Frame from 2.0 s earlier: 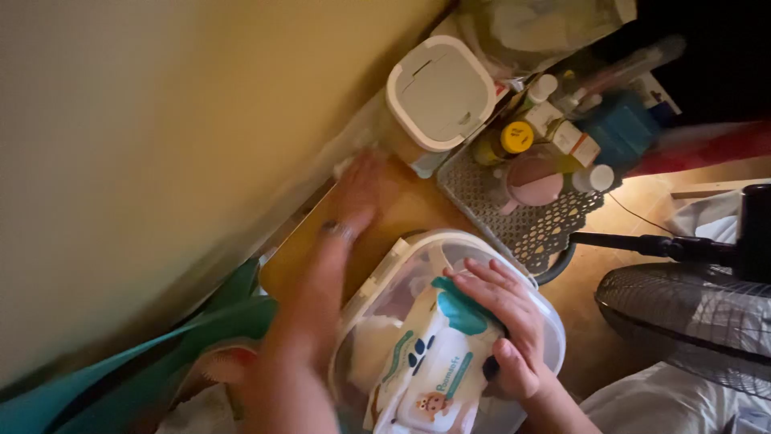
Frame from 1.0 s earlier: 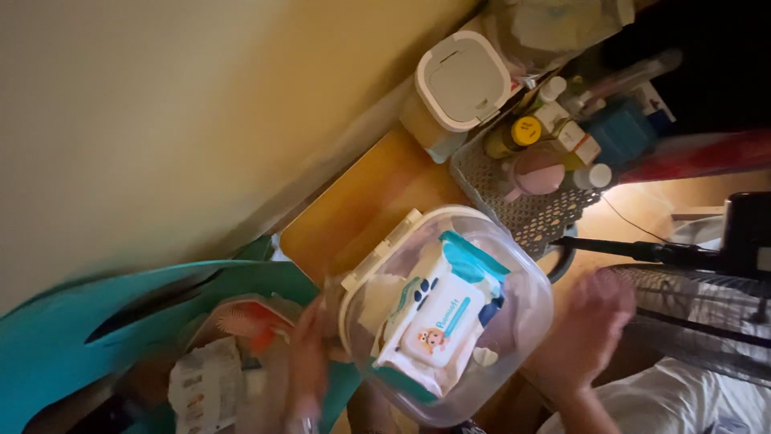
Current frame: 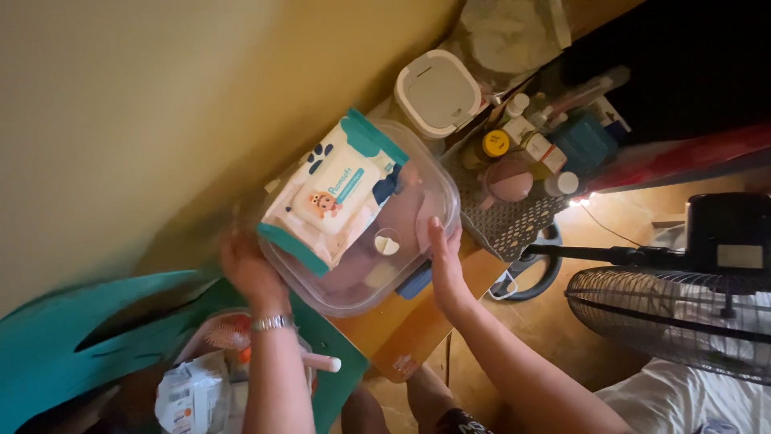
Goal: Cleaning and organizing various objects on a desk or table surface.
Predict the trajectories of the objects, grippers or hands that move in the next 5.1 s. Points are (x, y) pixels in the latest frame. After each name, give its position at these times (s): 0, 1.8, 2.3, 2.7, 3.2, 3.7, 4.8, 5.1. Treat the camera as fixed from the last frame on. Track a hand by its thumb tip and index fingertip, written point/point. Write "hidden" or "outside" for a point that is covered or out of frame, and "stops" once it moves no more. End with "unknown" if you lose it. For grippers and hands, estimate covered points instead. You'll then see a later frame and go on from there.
clear lidded storage box with blue latch: (359, 219) (533, 212) stops
pack of baby wipes: (334, 190) (400, 169) stops
right hand: (438, 219)/(447, 206) (522, 367)/(521, 342) (669, 407)/(663, 391) outside outside outside outside outside

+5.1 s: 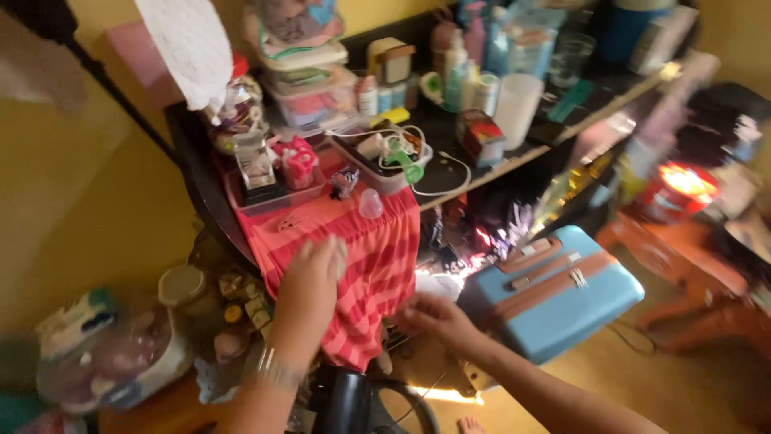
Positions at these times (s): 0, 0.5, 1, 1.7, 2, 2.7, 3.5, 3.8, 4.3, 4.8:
crumpled white wipe: (334, 251) (339, 221) (343, 198) stops
striped clear plastic wrapper: (343, 182) (343, 182) (322, 136) (421, 186) (412, 207) (422, 213) hidden hidden hidden (359, 176)
small black hair clip: hidden hidden hidden (437, 178) (431, 200) (430, 180) hidden hidden hidden hidden
clear tub holding charger and green brush: (383, 156) (383, 156) (383, 156) (383, 156) (383, 156) (383, 156) (383, 156) (379, 147) (388, 147) (388, 138)
left hand: (334, 255)/(337, 251) (360, 172)/(340, 150) (327, 140)/(314, 135) (421, 181)/(417, 170) (413, 208)/(409, 202) (437, 186)/(427, 184) (405, 164)/(400, 156) (402, 167)/(399, 172) (391, 169)/(390, 169) (375, 176)/(360, 157)
right hand: (409, 312)/(401, 313) (466, 227)/(458, 228) (466, 168)/(472, 160) (446, 190)/(433, 178) (440, 206)/(434, 198) (442, 180)/(437, 181) (431, 171)/(425, 166) (430, 163)/(431, 144) (428, 171)/(424, 154) (478, 163)/(504, 141)

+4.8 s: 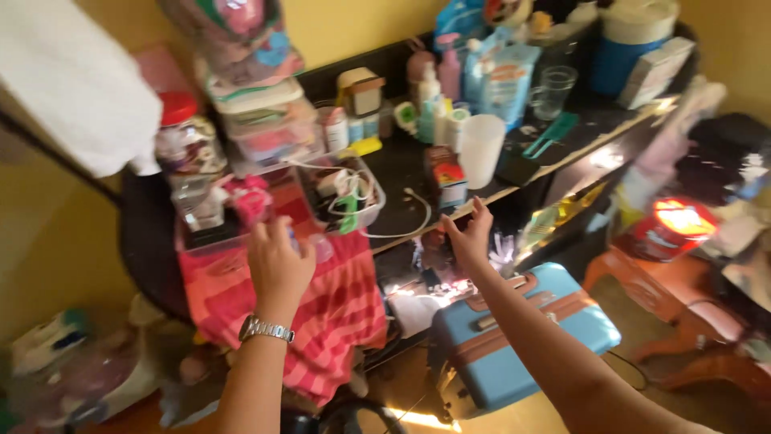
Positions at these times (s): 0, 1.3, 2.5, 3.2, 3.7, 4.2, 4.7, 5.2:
striped clear plastic wrapper: (289, 237) hidden (344, 323) (234, 431) outside hidden hidden hidden
red cardboard snack box: (446, 177) (419, 286) (356, 329) outside outside outside outside outside
left hand: (305, 239)/(288, 220) (405, 306)/(399, 268) (342, 331)/(348, 317) outside outside outside outside outside
right hand: (442, 218)/(474, 196) (433, 311)/(427, 266) (385, 340)/(364, 322) outside outside outside outside outside

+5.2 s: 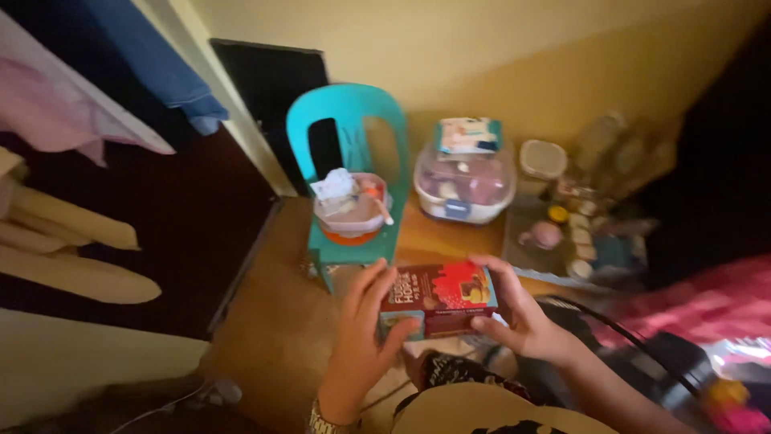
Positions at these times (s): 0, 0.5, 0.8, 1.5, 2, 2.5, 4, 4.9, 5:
red cardboard snack box: (438, 299) (376, 249) (342, 214) (323, 162) hidden hidden hidden hidden hidden
left hand: (414, 318)/(386, 269) (359, 255)/(352, 238) (329, 219)/(326, 219) (328, 157)/(314, 158) (461, 232)/(478, 200) outside outside outside outside
right hand: (474, 324)/(471, 261) (402, 244)/(396, 223) (362, 215)/(365, 189) (345, 241)/(358, 222) (461, 271)/(494, 264) outside outside outside outside

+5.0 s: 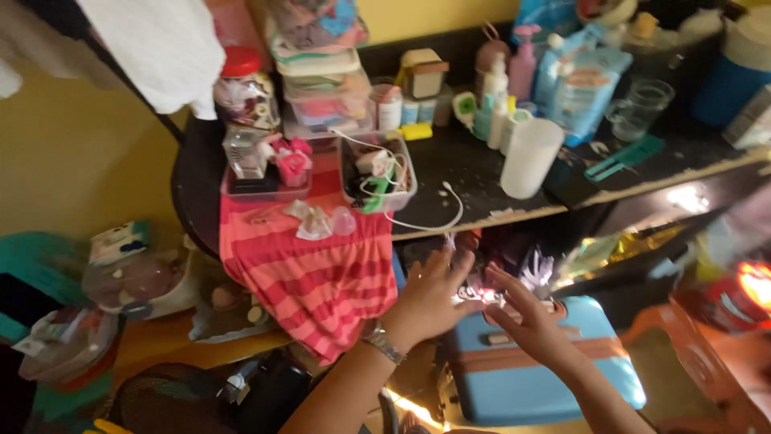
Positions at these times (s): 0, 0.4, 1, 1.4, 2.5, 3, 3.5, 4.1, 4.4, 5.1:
clear tub holding charger and green brush: (377, 171) (377, 171) (364, 164) (362, 143) stops
clear jar of colorful hair accessories: (247, 100) (247, 100) (247, 100) (253, 111) (463, 150) (458, 153) (453, 152) (446, 156) (451, 159) (448, 152)
red jar lid: (240, 61) (240, 61) (240, 61) (247, 65) (435, 73) (366, 141) (366, 141) (366, 141) (366, 141) (375, 139)
left hand: (479, 304)/(465, 252) (342, 203)/(332, 184) (283, 90)/(268, 75) (266, 84)/(231, 46) (453, 102)/(439, 37) (369, 139)/(361, 121) (371, 172)/(364, 169) (399, 94)/(394, 95) (427, 109)/(429, 106) (396, 145)/(377, 127)
right hand: (487, 312)/(486, 270) (431, 239)/(428, 202) (413, 203)/(409, 183) (408, 181)/(410, 162) (441, 167)/(491, 120) (437, 174)/(484, 121) (430, 177)/(477, 120) (426, 181)/(471, 122) (426, 182)/(472, 122) (426, 176)/(473, 120)

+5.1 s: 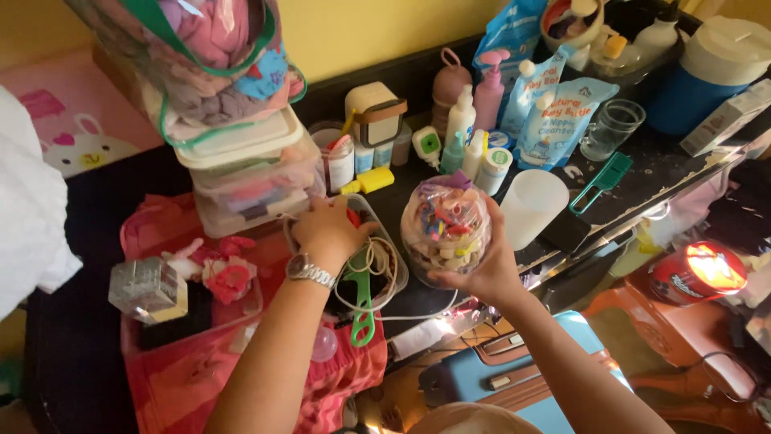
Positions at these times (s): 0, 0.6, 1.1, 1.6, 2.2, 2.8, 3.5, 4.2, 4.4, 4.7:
clear jar of colorful hair accessories: (446, 229) (448, 231) (456, 241) (450, 271) (252, 231) (150, 210) (131, 208) stops
red jar lid: (343, 221) (331, 208) (456, 199) (468, 192) (220, 158) (120, 145) (100, 150) stops
left hand: (373, 224)/(340, 200) (359, 211)/(322, 177) (484, 225)/(471, 153) (507, 242)/(504, 123) unknown
right hand: (432, 277)/(479, 194) (433, 271)/(481, 192) (426, 268)/(475, 196) (468, 284)/(463, 151) (369, 218)/(351, 209) (388, 219)/(379, 209) (390, 238)/(377, 234) (410, 252)/(388, 249) (457, 229)/(455, 252) (424, 259)/(427, 263)

